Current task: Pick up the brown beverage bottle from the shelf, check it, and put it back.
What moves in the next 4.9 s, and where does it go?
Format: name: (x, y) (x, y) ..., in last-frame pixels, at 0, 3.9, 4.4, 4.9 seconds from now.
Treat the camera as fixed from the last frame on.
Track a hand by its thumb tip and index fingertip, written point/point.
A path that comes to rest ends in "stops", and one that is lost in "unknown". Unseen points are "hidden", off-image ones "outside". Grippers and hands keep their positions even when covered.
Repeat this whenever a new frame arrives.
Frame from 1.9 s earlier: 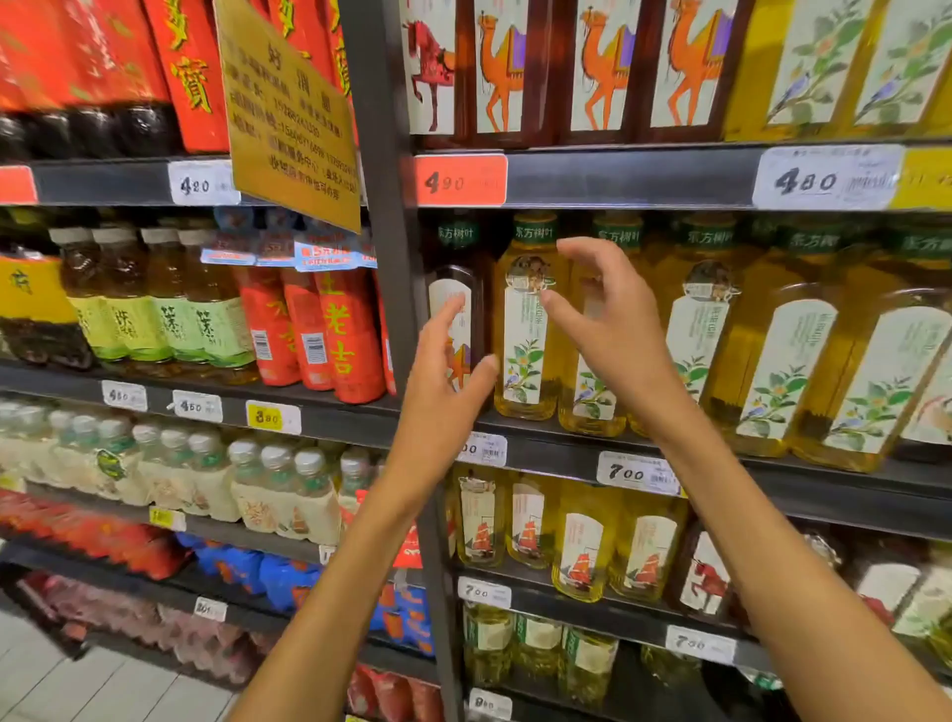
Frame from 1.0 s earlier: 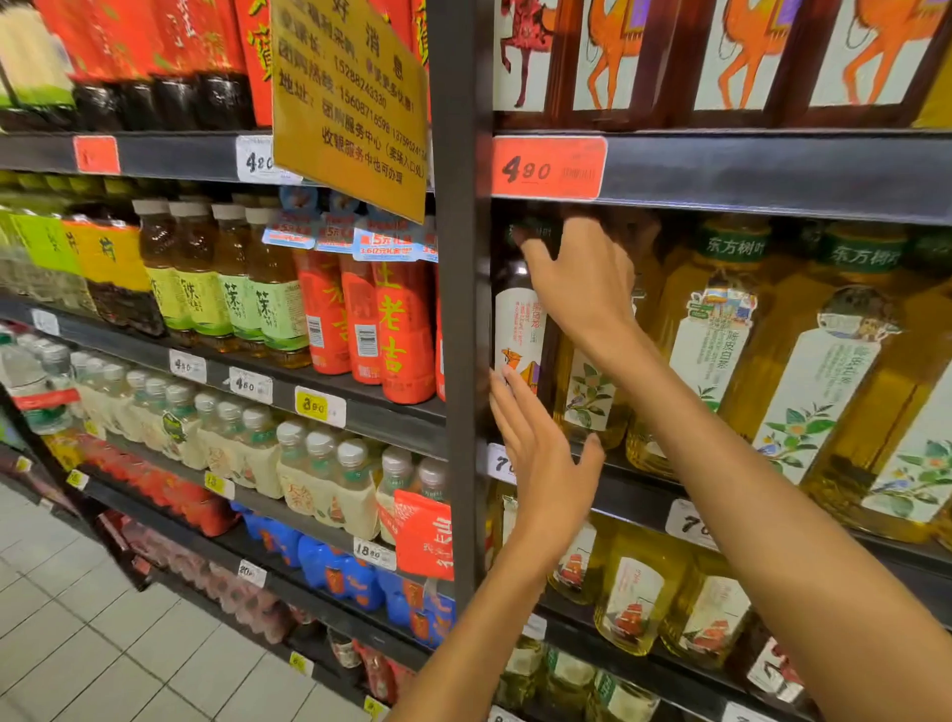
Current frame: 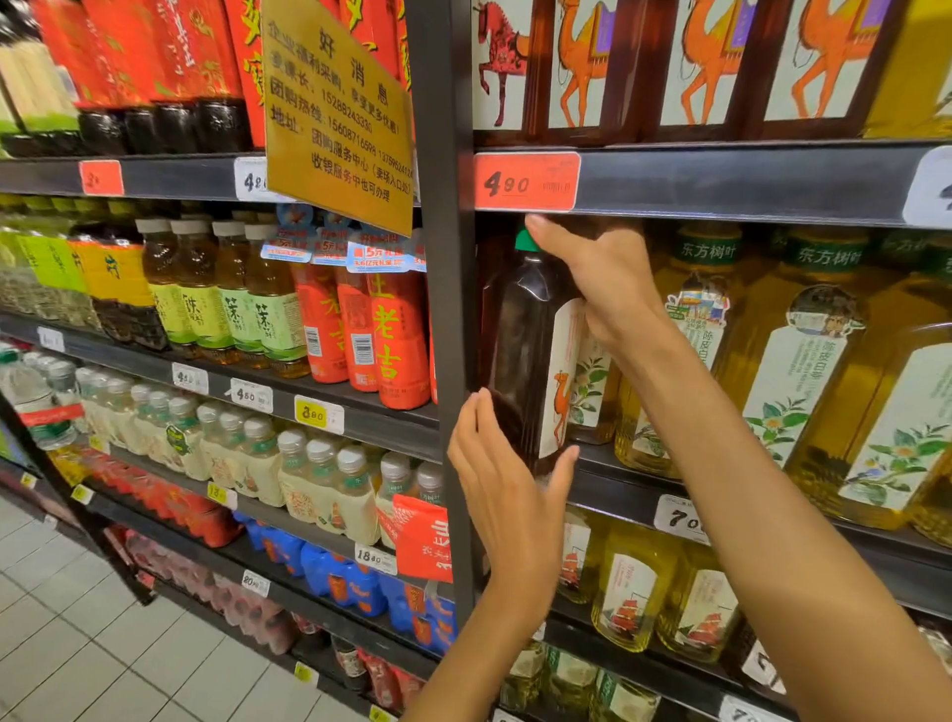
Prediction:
brown tea bottle with camel label: (535, 350) (526, 484) (543, 500) (534, 502)
left hand: (575, 443)/(480, 390) (458, 484)/(526, 489) (488, 530)/(584, 522) (512, 528)/(585, 516)
right hand: (527, 220)/(533, 224) (548, 291)/(526, 314) (538, 333)/(519, 356) (537, 345)/(532, 384)

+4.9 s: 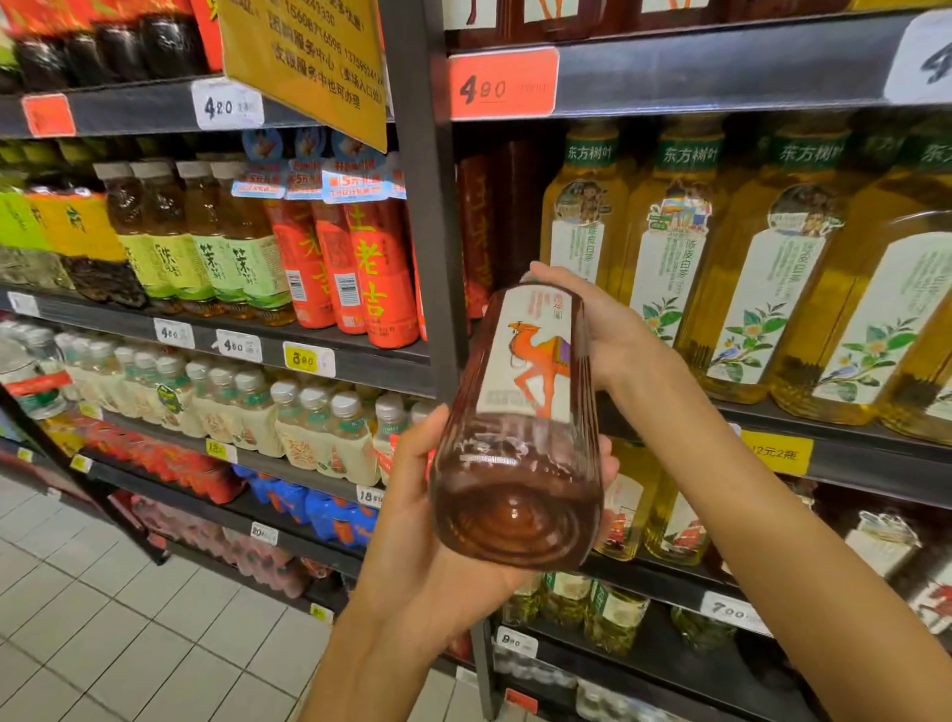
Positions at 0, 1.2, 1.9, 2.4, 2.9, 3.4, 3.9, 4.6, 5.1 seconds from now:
brown tea bottle with camel label: (524, 409) (534, 418) (529, 490) (553, 481) (569, 481) (569, 499) (560, 532) (579, 470) (629, 487)
left hand: (501, 417)/(573, 418) (542, 487)/(516, 415) (508, 484)/(553, 503) (505, 499)/(552, 517) (507, 504)/(559, 517) (513, 534)/(561, 511) (513, 529)/(592, 535) (441, 479)/(483, 471) (470, 472)/(519, 465)
right hand: (522, 266)/(518, 302) (528, 254)/(526, 259) (481, 416)/(499, 363) (613, 306)/(595, 312) (667, 280)/(578, 309) (640, 317)/(590, 334) (656, 383)/(616, 392) (729, 347)/(682, 339) unknown

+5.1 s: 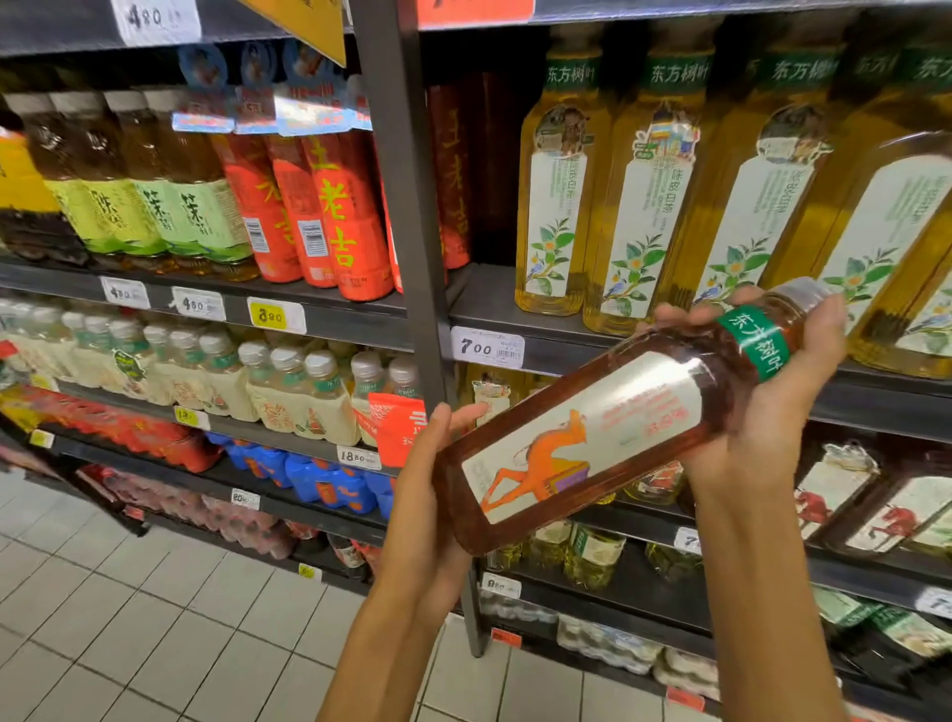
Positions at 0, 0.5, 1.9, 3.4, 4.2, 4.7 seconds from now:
brown tea bottle with camel label: (613, 426) (593, 404) (613, 424) (577, 418) (589, 420) (570, 402)
left hand: (452, 418)/(502, 411) (452, 426)/(489, 417) (474, 425)/(516, 420) (417, 428)/(456, 403) (510, 461)/(547, 451) (480, 429)/(512, 411)

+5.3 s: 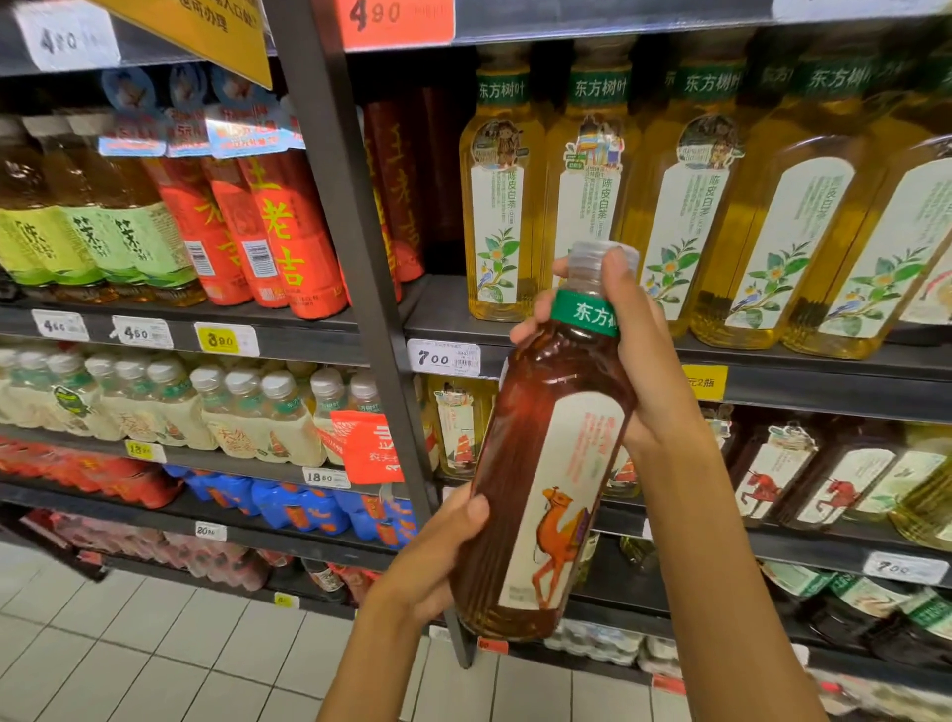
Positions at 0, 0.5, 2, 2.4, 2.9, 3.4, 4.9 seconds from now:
brown tea bottle with camel label: (547, 454) (549, 428) (508, 224) (465, 203) (432, 221) (455, 263) (408, 206)
left hand: (504, 514)/(523, 480) (508, 454)/(525, 436) (493, 337)/(413, 277) (472, 309)/(405, 274) (499, 330)/(409, 296) (519, 367)/(432, 325) (463, 341)/(422, 293)
right hand: (595, 249)/(542, 273) (571, 256)/(542, 273) (545, 107)/(572, 99) (455, 91)/(498, 71) (399, 127)/(435, 66) (427, 151)/(448, 100) (383, 174)/(413, 117)

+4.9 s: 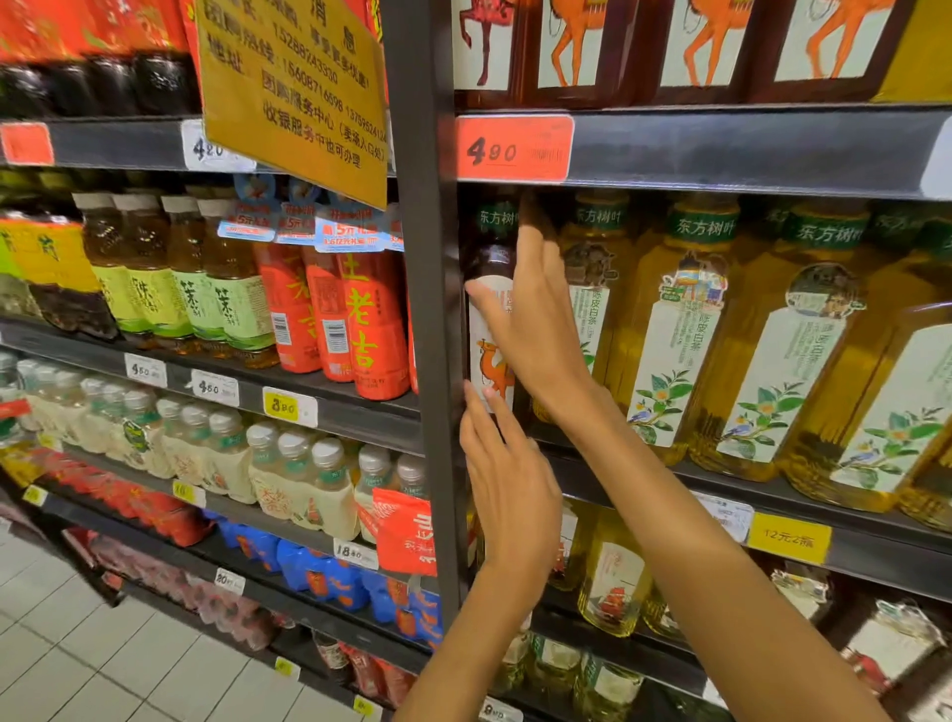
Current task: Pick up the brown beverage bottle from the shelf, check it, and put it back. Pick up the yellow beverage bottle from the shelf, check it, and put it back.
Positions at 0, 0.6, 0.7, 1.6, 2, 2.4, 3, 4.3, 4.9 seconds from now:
yellow tea bottle with bird and leaf label: (589, 305) (576, 322) (576, 324) (563, 363) (544, 481) (543, 529) (596, 557) (598, 575) (602, 553)
left hand: (523, 447)/(488, 392) (579, 418)/(552, 362) (579, 417)/(548, 362) (585, 464)/(511, 383) (510, 583)/(533, 532) (407, 513)/(474, 548) (437, 546)/(482, 550) (544, 650)/(593, 610) (586, 636)/(582, 556)
right hand: (470, 282)/(506, 232) (579, 239)/(571, 263) (583, 254)/(575, 268) (565, 194)/(582, 221) (594, 289)/(588, 286) (657, 342)/(632, 339) (727, 435)/(705, 427) (638, 381)/(587, 382) (628, 386)/(602, 394)

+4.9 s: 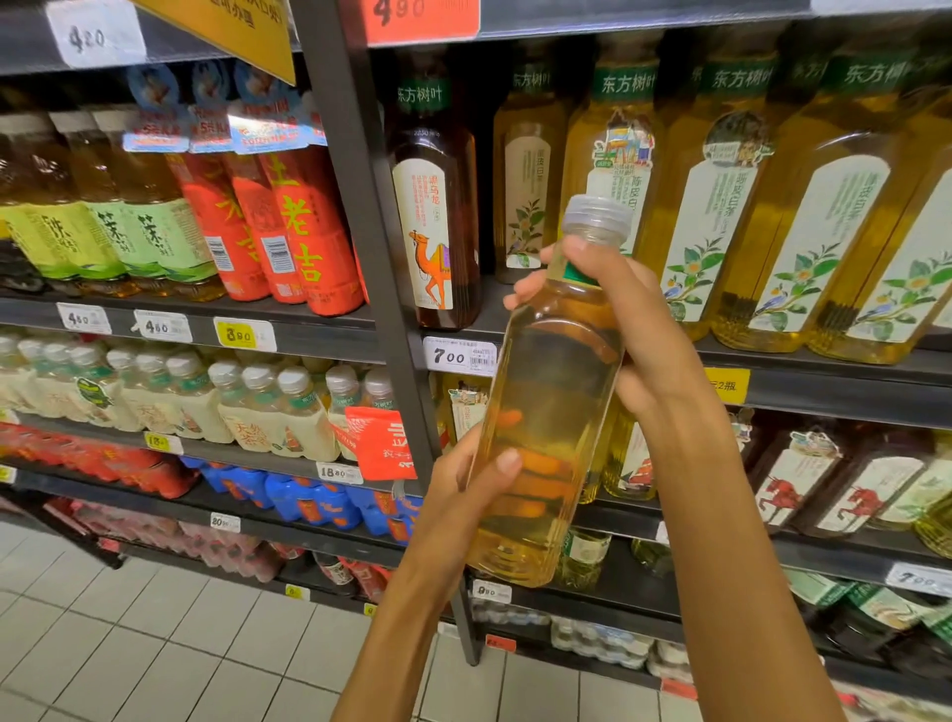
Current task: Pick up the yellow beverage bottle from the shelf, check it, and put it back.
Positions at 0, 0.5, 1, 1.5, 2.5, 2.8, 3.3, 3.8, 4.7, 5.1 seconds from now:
yellow tea bottle with bird and leaf label: (547, 405) (561, 431) (560, 393) (564, 410) (579, 407) (569, 432) (556, 414) (565, 411) (543, 408) (539, 424)
left hand: (530, 459)/(533, 416) (497, 430)/(535, 448) (517, 438)/(545, 420) (503, 429)/(542, 427) (532, 449)/(547, 438) (524, 434)/(560, 444) (501, 454)/(542, 439) (527, 462)/(543, 419) (491, 393)/(538, 412) (479, 394)/(536, 387)
right hand: (556, 243)/(536, 260) (618, 268)/(573, 270) (572, 250)/(554, 259) (596, 266)/(552, 267) (623, 226)/(607, 233) (621, 242)/(564, 255) (586, 242)/(570, 249) (580, 229)/(555, 237) (498, 287)/(515, 246) (541, 240)/(531, 222)

